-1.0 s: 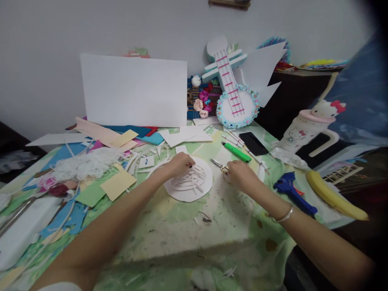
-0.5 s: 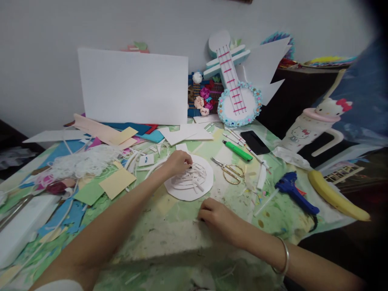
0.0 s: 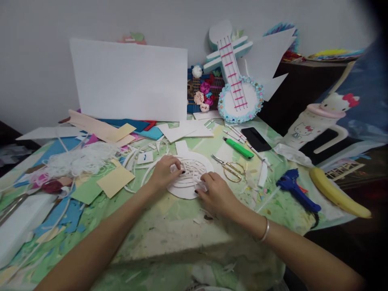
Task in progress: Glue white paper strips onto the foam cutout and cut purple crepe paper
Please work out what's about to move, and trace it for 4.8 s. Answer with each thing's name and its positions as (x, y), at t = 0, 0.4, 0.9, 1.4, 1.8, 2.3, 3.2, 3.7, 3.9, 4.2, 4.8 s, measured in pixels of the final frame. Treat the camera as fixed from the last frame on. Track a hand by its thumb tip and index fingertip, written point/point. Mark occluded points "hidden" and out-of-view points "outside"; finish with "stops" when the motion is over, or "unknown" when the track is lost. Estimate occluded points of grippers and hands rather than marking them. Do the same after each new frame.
long white paper strip: (150, 169) (146, 169) (146, 169) (146, 169) (146, 169) (146, 169) (146, 169) (151, 165) (152, 164) (154, 161) (157, 159)
left hand: (183, 169)/(181, 169) (183, 172)/(187, 161) (181, 170)/(186, 159) (174, 167)/(176, 157) (175, 173)/(175, 158) (174, 186)/(176, 161) (171, 169)/(173, 163) (163, 167)/(170, 163) (162, 166)/(169, 163) (154, 164)/(155, 159) (162, 163)/(163, 164)
right hand: (201, 189)/(201, 183) (204, 177)/(200, 174) (195, 160)/(192, 161) (193, 156)/(189, 158) (192, 161)/(185, 161) (204, 162)/(195, 161) unknown

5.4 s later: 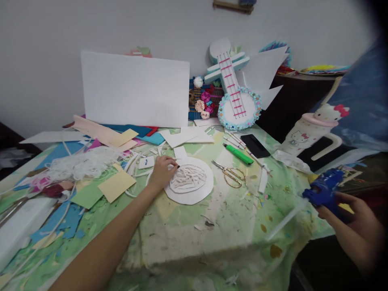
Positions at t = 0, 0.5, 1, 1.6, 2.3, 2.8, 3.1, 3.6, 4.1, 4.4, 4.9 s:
blue hot glue gun: hidden hidden (320, 200) (277, 188) (263, 191) (255, 193) (247, 186) (220, 167) (211, 165) stops
long white paper strip: (152, 172) (152, 173) (151, 172) (151, 172) (151, 172) (152, 170) (153, 170) (164, 164) (152, 170) stops

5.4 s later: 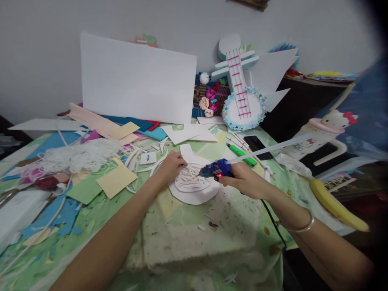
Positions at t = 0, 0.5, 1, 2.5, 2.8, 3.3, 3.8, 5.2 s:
blue hot glue gun: (218, 170) (217, 170) (217, 167) (194, 156) (199, 152) (215, 155) hidden (196, 176)
long white paper strip: (155, 167) (156, 165) (168, 157) stops
left hand: (181, 163)/(187, 167) (182, 164)/(187, 155) (177, 155)/(179, 153) (167, 159)/(170, 157) stops
right hand: (217, 177)/(228, 185) (216, 178)/(225, 183) (216, 175)/(227, 179) (195, 163)/(204, 166) (200, 159)/(209, 162) (214, 162)/(226, 164) unknown

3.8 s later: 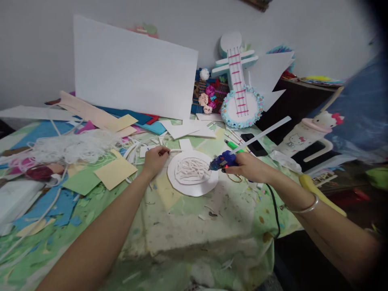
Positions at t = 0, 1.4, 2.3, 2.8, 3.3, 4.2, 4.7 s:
blue hot glue gun: hidden (198, 168) (223, 165) (222, 161) (217, 157) (209, 150) hidden

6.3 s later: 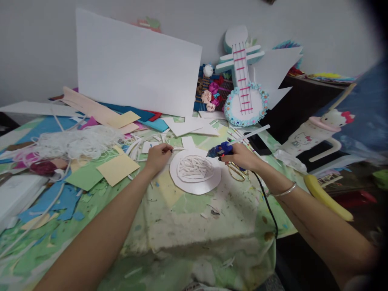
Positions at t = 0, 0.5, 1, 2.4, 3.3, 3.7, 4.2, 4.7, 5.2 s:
blue hot glue gun: (221, 150) (217, 153) (205, 158) (206, 167) (207, 149) (213, 146) (224, 167) (221, 155) (220, 148)
right hand: (222, 159)/(225, 162) (216, 161)/(219, 163) (207, 167)/(211, 169) (208, 177)/(210, 179) (206, 158)/(210, 160) (212, 156)/(218, 157) (227, 177)/(228, 179) (221, 164)/(227, 165) (219, 156)/(223, 156)

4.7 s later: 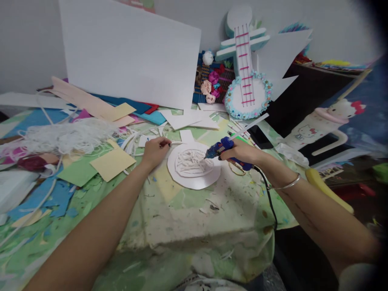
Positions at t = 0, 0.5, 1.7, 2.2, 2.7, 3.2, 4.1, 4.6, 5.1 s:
gold-handled scissors: (233, 163) (233, 163) (233, 163) (233, 163) (233, 163) (233, 163) (233, 163) (234, 160) (238, 155)
blue hot glue gun: hidden (221, 139) (164, 138) hidden hidden hidden (305, 185) (329, 190) (329, 190)
long white paper strip: (171, 143) (171, 143) (171, 143) (171, 144) (157, 149) (159, 148) (160, 139) (167, 131) (172, 134)
left hand: (168, 145)/(171, 144) (168, 145)/(172, 144) (168, 146)/(172, 144) (168, 146)/(172, 144) (157, 137)/(160, 133) (159, 149)/(154, 149) (163, 137)/(159, 136) (167, 136)/(167, 129) (169, 137)/(174, 132)
right hand: (221, 158)/(227, 159) (219, 150)/(223, 150) (192, 151)/(197, 152) (193, 165)/(201, 164) (220, 169)/(227, 169) (228, 173)/(230, 162) (289, 182)/(288, 175) (236, 163)/(238, 164) (236, 159)/(233, 144)

